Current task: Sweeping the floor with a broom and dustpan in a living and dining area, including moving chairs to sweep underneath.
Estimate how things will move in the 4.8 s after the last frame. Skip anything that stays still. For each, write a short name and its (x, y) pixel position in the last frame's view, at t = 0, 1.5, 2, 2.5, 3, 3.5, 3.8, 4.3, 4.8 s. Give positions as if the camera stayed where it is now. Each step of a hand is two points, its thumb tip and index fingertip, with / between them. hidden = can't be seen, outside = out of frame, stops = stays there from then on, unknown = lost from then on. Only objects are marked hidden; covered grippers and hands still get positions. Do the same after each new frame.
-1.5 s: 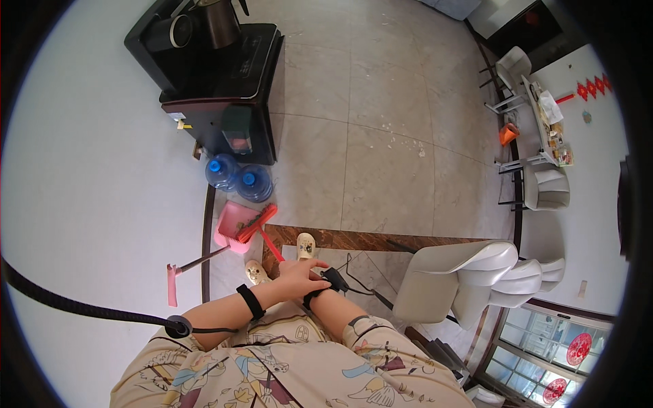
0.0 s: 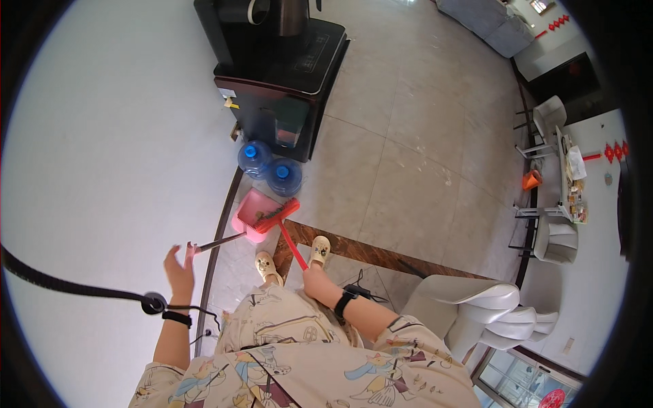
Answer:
red broom: (283, 227) (311, 233) (356, 193) (354, 187) (396, 192) (397, 195) (407, 215) (344, 300) (433, 208)
pink long-handled dustpan: (253, 216) (252, 243) (268, 239) (311, 222) (336, 215) (353, 191) (359, 168) (359, 157) (374, 147)
left hand: (190, 256)/(175, 248) (184, 285)/(181, 279) (196, 286)/(191, 271) (239, 270)/(232, 253) (291, 232)/(292, 211) (316, 173)/(317, 158) (331, 148)/(336, 133) (345, 117)/(348, 111) (366, 91)/(363, 88)
right hand: (306, 281)/(308, 282) (367, 247)/(363, 246) (422, 226)/(412, 221) (406, 218)/(403, 218) (405, 253)/(405, 246) (420, 254)/(417, 248) (379, 294)/(375, 299) (321, 310)/(316, 313) (429, 185)/(431, 188)

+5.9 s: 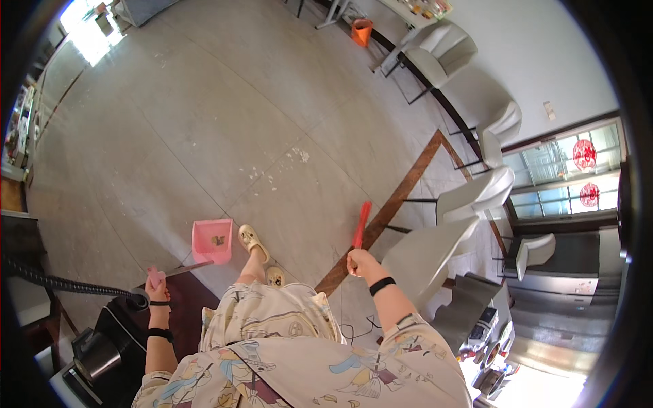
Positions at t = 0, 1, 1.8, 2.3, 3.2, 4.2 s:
red broom: (361, 230) (324, 159) (246, 111) (313, 134) (258, 129) (213, 122)
pink long-handled dustpan: (212, 243) (195, 205) (198, 206) (197, 208) (198, 204) (201, 208)
left hand: (162, 276)/(159, 273) (185, 263)/(176, 256) (185, 255)/(181, 256) (183, 259)/(187, 265) (185, 258)/(176, 255) (186, 263)/(173, 257)
right hand: (348, 261)/(347, 262) (345, 198)/(349, 197) (290, 136)/(297, 133) (336, 152)/(341, 149) (312, 158)/(316, 156) (276, 115)/(279, 113)

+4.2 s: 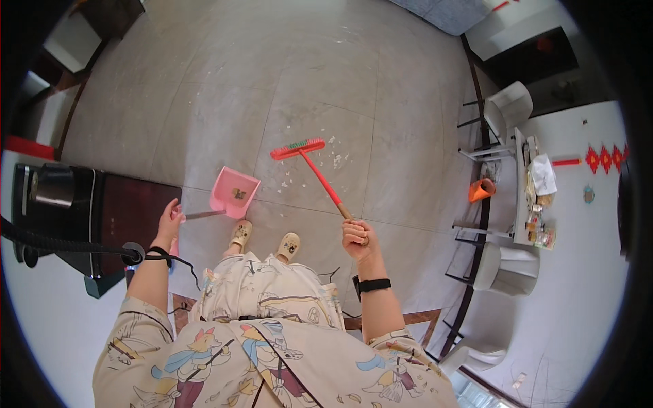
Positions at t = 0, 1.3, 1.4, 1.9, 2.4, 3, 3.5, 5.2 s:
red broom: (311, 166) (295, 236) (305, 218) (357, 141) (337, 219) (369, 209) (384, 211) (387, 95)
pink long-handled dustpan: (234, 194) (216, 206) (219, 209) (258, 254) (333, 293) (383, 306) (393, 284) (410, 245)
left hand: (181, 216)/(177, 199) (189, 250)/(181, 248) (195, 265)/(187, 264) (276, 338)/(273, 341) (358, 348)/(357, 352) (417, 338)/(416, 341) (433, 321)/(432, 324) (456, 292)/(458, 293)
right hand: (354, 221)/(358, 223) (359, 213)/(350, 215) (371, 195)/(362, 197) (408, 131)/(407, 130) (389, 189)/(385, 188) (420, 178)/(413, 177) (412, 168)/(406, 170) (417, 78)/(414, 77)

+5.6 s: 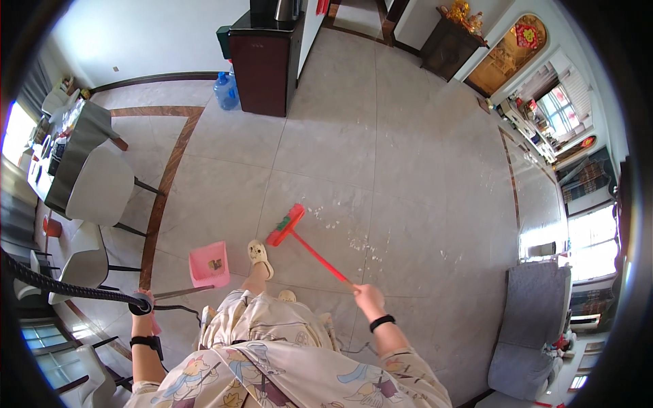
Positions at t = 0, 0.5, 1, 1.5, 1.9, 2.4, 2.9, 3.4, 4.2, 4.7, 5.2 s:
red broom: (304, 244) (350, 232) (284, 201) (319, 202) (390, 194) (311, 168) (378, 181) (354, 143) (358, 126) (382, 105) (374, 104)
pink long-handled dustpan: (210, 266) (213, 210) (213, 191) (219, 193) (236, 194) (248, 197) (240, 169) (245, 144) (255, 131) (286, 113) (321, 100)
left hand: (142, 291)/(143, 293) (162, 236)/(159, 236) (170, 215)/(166, 215) (175, 220)/(171, 218) (179, 224)/(176, 226) (189, 222)/(187, 225) (199, 189)/(194, 191) (201, 164)/(200, 167) (211, 141)/(211, 143) (239, 116)/(239, 117) (277, 90)/(276, 90)
right hand: (357, 291)/(355, 286) (388, 272)/(390, 272) (344, 248)/(339, 242) (376, 238)/(372, 236) (433, 227)/(430, 226) (352, 199)/(348, 198) (420, 221)/(419, 220) (395, 183)/(393, 183) (396, 151)/(394, 154) (414, 135)/(411, 136) (401, 131)/(400, 136)

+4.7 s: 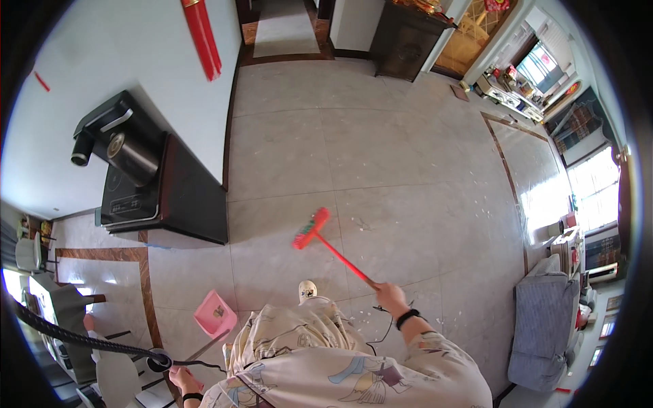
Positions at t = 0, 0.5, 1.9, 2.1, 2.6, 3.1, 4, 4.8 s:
red broom: (329, 246) (319, 234) (283, 177) (348, 174) (353, 144) (257, 130) (366, 145) (320, 111)
pink long-handled dustpan: (215, 315) (245, 277) (242, 209) (249, 194) (259, 178) (264, 172) (262, 145) (245, 107)
left hand: (178, 363)/(179, 368) (190, 319)/(189, 323) (215, 257)/(207, 254) (215, 242)/(209, 239) (222, 223)/(216, 226) (230, 227)/(223, 226) (230, 177)/(224, 178) (222, 124)/(219, 129)
right hand: (380, 291)/(376, 289) (362, 274)/(362, 276) (338, 202)/(334, 202) (398, 207)/(397, 207) (408, 172)/(405, 172) (291, 139)/(291, 140) (420, 180)/(421, 187) (367, 125)/(366, 126)

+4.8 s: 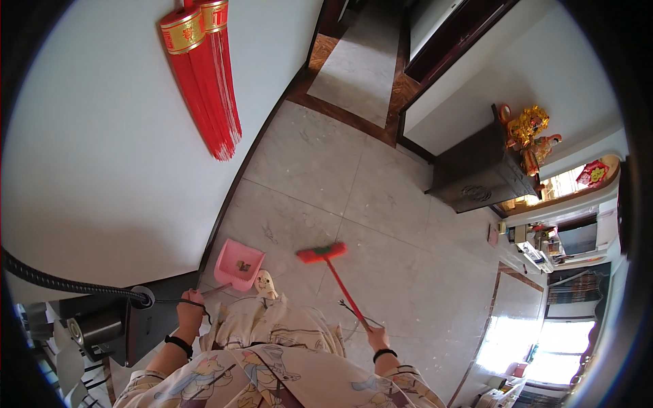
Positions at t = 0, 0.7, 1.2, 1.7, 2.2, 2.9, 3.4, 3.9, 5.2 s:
red broom: (334, 272) (285, 201) (268, 182) (366, 213) (365, 188) (352, 148) (324, 106) (323, 99) (351, 88)
pink long-handled dustpan: (239, 266) (244, 241) (253, 229) (274, 199) (288, 165) (281, 135) (280, 128) (281, 132) (310, 89)
left hand: (200, 295)/(197, 294) (208, 288)/(201, 280) (216, 290)/(208, 289) (220, 236)/(213, 236) (234, 180)/(229, 186) (243, 149)/(236, 150) (251, 145)/(241, 143) (251, 145)/(242, 144) (281, 93)/(273, 91)
right hand: (368, 331)/(368, 326) (339, 253)/(336, 248) (311, 200)/(308, 200) (406, 268)/(401, 261) (402, 251)/(397, 244) (395, 185)/(390, 183) (374, 139)/(369, 137) (367, 121)/(361, 120) (389, 112)/(384, 110)

